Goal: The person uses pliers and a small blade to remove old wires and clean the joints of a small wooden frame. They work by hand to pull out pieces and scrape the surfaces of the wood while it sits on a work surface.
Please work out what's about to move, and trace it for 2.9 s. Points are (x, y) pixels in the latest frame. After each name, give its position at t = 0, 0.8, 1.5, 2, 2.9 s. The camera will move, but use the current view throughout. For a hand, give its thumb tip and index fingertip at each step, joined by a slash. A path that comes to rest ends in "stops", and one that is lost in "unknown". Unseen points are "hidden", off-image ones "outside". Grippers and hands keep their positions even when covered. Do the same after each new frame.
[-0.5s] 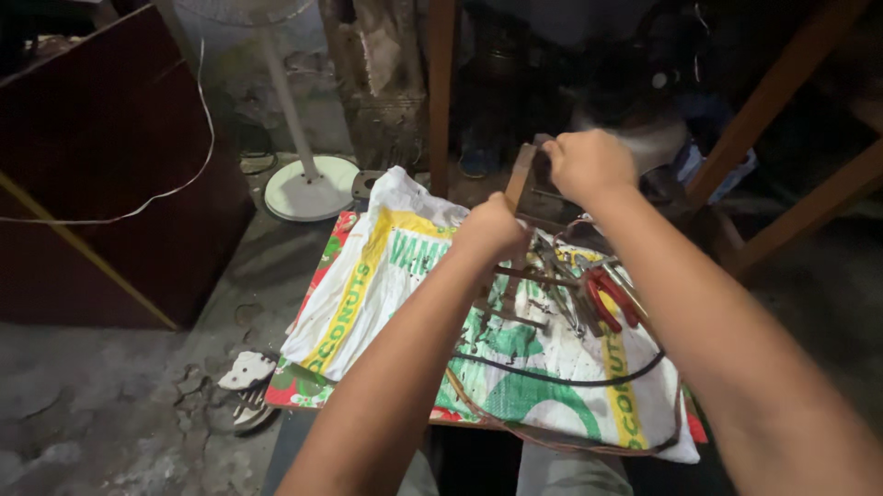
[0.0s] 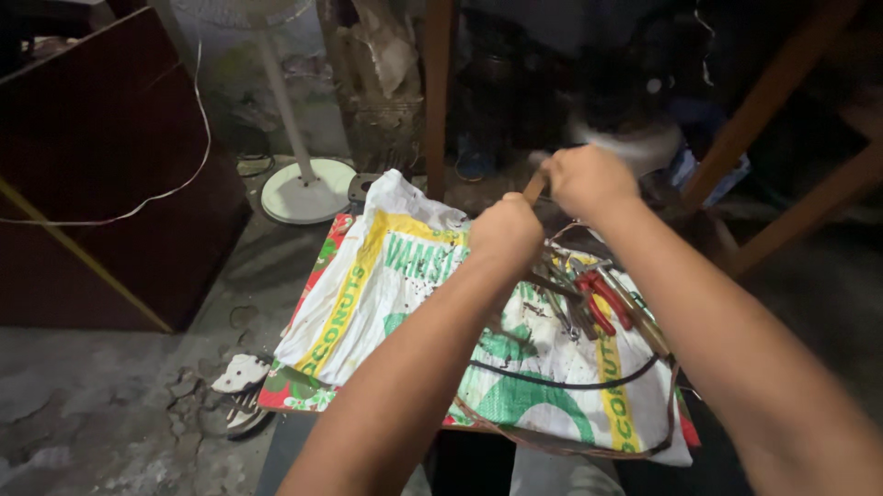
right hand: (544, 165)/(547, 175) (544, 166)/(540, 138) (542, 177)/(534, 157) (539, 165)/(528, 150) (540, 174)/(536, 170)

